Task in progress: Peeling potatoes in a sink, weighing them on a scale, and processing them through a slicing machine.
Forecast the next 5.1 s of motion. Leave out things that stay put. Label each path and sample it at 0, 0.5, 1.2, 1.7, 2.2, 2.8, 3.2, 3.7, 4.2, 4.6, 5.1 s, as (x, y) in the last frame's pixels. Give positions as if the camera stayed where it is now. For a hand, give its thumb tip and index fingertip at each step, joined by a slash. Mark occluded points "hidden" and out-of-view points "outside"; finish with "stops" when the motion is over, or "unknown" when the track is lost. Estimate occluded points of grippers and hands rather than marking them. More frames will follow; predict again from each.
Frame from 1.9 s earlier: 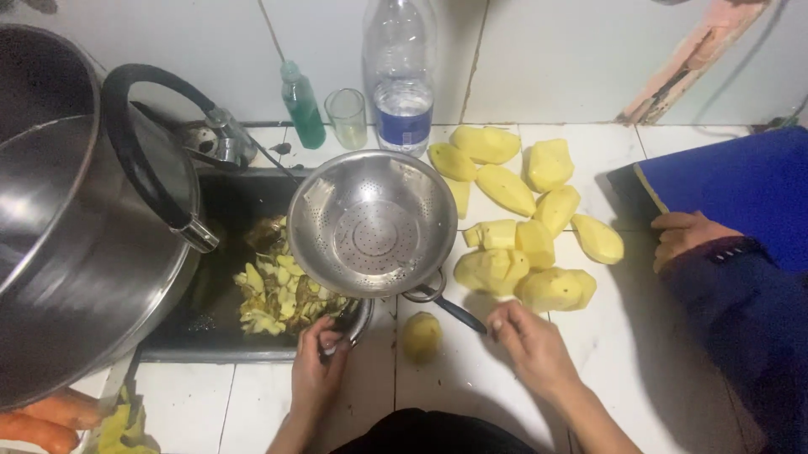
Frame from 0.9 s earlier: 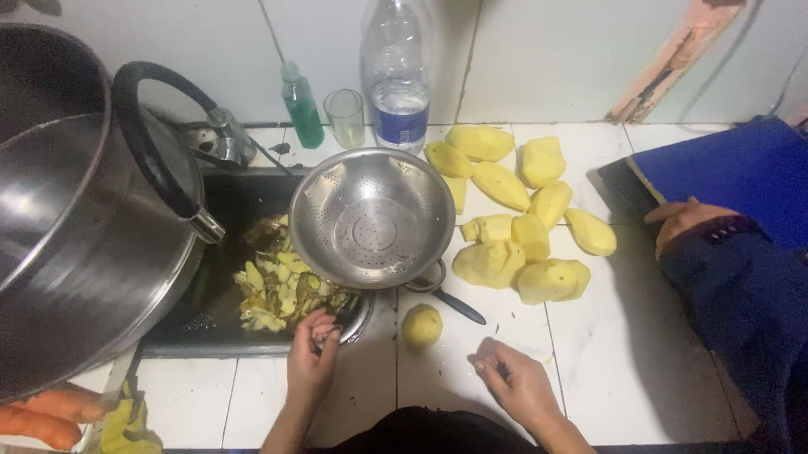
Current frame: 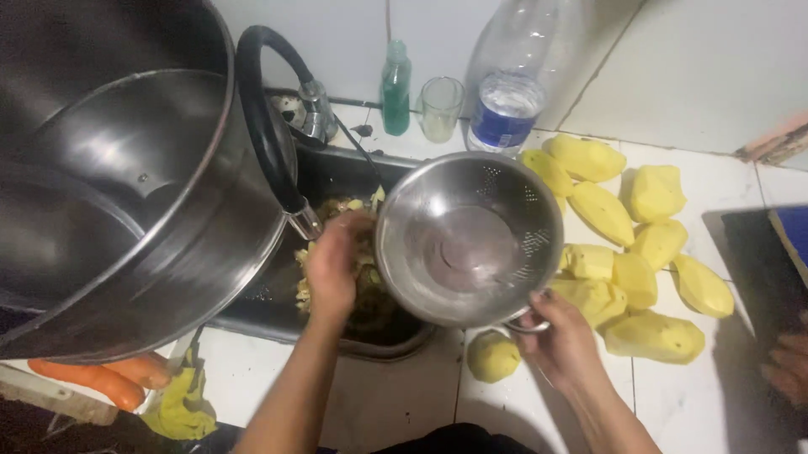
steel colander: (468, 240) (475, 285) (416, 296) (411, 281) (405, 274) (404, 256) (400, 243) (385, 255) (364, 259) (395, 236) (401, 201)
left hand: (339, 241)/(348, 219) (354, 150)/(317, 122) (321, 300)/(329, 278) (350, 277)/(347, 238) (409, 304)/(419, 260) (379, 289)/(394, 258) (414, 229)/(405, 210) (443, 265)/(429, 227) (404, 257)/(390, 215) (359, 271)/(347, 224) (365, 191)/(368, 176)
right hand: (536, 299)/(534, 309) (564, 336)/(554, 337) (521, 288)/(522, 311) (483, 213)/(481, 235) (484, 215)/(479, 234) (480, 216)/(470, 229) (486, 221)/(470, 224) (460, 236)/(454, 250) (452, 238)/(438, 247) (492, 236)/(490, 232) (466, 320)/(489, 329)

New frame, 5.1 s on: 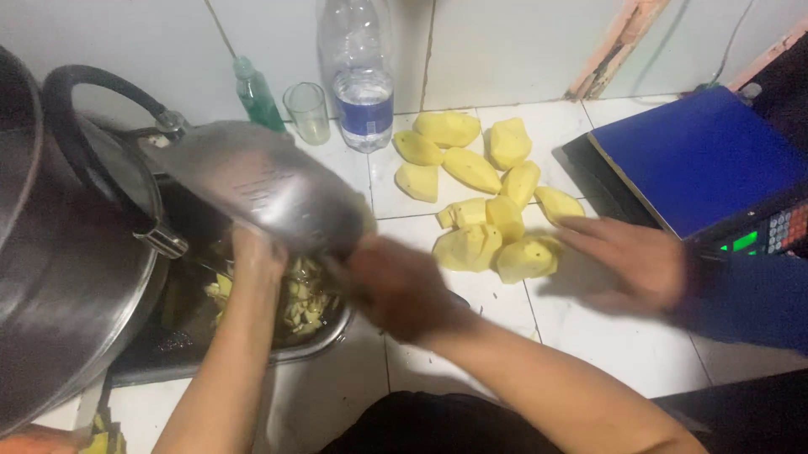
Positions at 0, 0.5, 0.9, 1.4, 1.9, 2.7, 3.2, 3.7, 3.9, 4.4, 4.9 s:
steel colander: (263, 189) (281, 225) (303, 207) (347, 155) (367, 259) (329, 284) (312, 295) (345, 268) (264, 223) (287, 226) (250, 246)
small round peeled potato: (409, 320) (409, 320) (409, 320) (409, 320) (409, 320) (409, 320) (409, 320) (409, 317) (407, 319) (417, 319) (508, 327)
left hand: (246, 192)/(252, 179) (233, 260)/(280, 233) (245, 247)/(296, 230) (246, 245)/(288, 240) (301, 309)/(269, 291) (257, 323)/(269, 319) (251, 329)/(269, 317) (303, 312)/(310, 308) (305, 271)/(314, 267) (298, 278)/(313, 270) (279, 281)/(297, 272)
right hand: (340, 278)/(360, 280) (360, 270)/(372, 271) (363, 267)/(386, 270) (401, 242)/(426, 250) (445, 267)/(449, 259) (480, 283)/(466, 285) (465, 297)/(473, 287) (408, 342)/(413, 290) (406, 343)/(412, 290) (413, 339)/(423, 293) (485, 353)/(519, 312)

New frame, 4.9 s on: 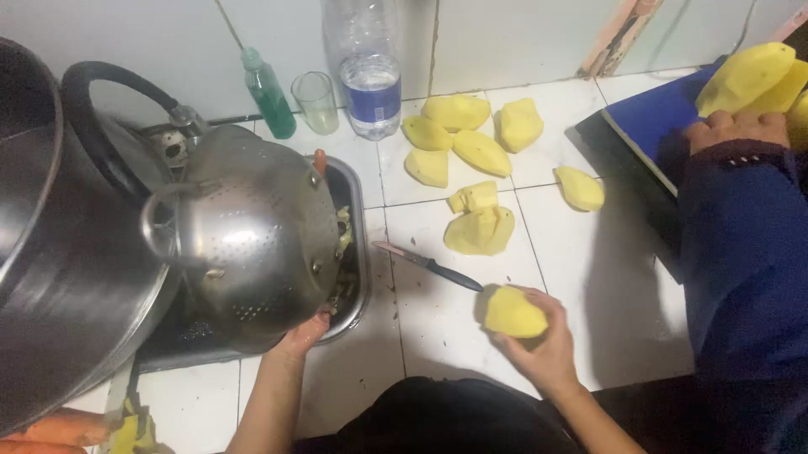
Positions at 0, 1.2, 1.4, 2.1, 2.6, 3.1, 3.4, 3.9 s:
steel colander: (252, 240) (406, 255) (404, 258) (394, 254) (423, 256) (455, 255) (481, 266) (463, 273)
small round peeled potato: (514, 313) (534, 230) (534, 230) (534, 230) (534, 230) hidden hidden hidden
left hand: (283, 274)/(301, 264) (340, 293)/(343, 269) (339, 291)/(345, 268) (336, 291)/(345, 274) (345, 292)/(350, 274) (342, 240)/(331, 216) (215, 138)/(200, 165) (194, 112)/(166, 136)
right hand: (492, 340)/(525, 298) (519, 333)/(539, 302) (517, 333)/(538, 304) (515, 328)/(531, 301) (512, 341)/(522, 303) (557, 294)/(540, 278) (580, 308)/(560, 291) (574, 317)/(556, 297)

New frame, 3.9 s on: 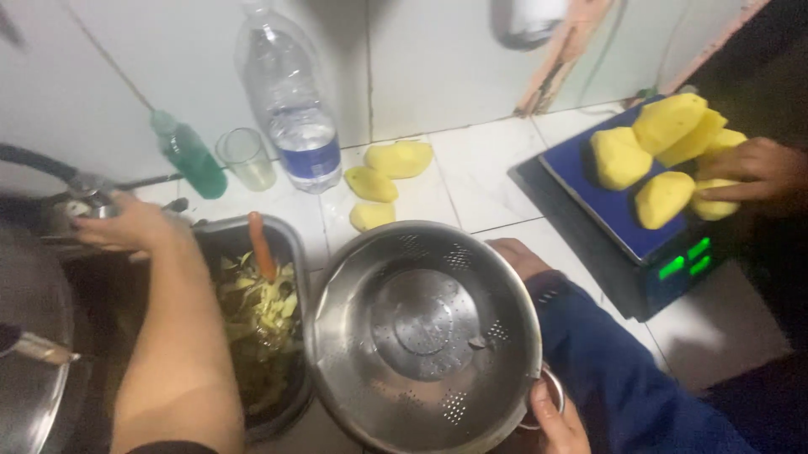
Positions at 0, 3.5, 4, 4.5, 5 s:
steel colander: (427, 340) hidden hidden (323, 324) (405, 209)
large chunky peeled potato: (620, 158) (620, 158) (620, 158) (620, 158) (604, 147)
small oval peeled potato: (370, 184) (369, 142) (391, 137) stops
small cut potato chunk: (436, 246) (436, 246) (421, 228) (479, 202) (519, 206)
right hand: (544, 382)/(523, 357) (375, 195)/(367, 163) (407, 230)/(403, 198) (481, 212)/(471, 174) (594, 174)/(623, 124)

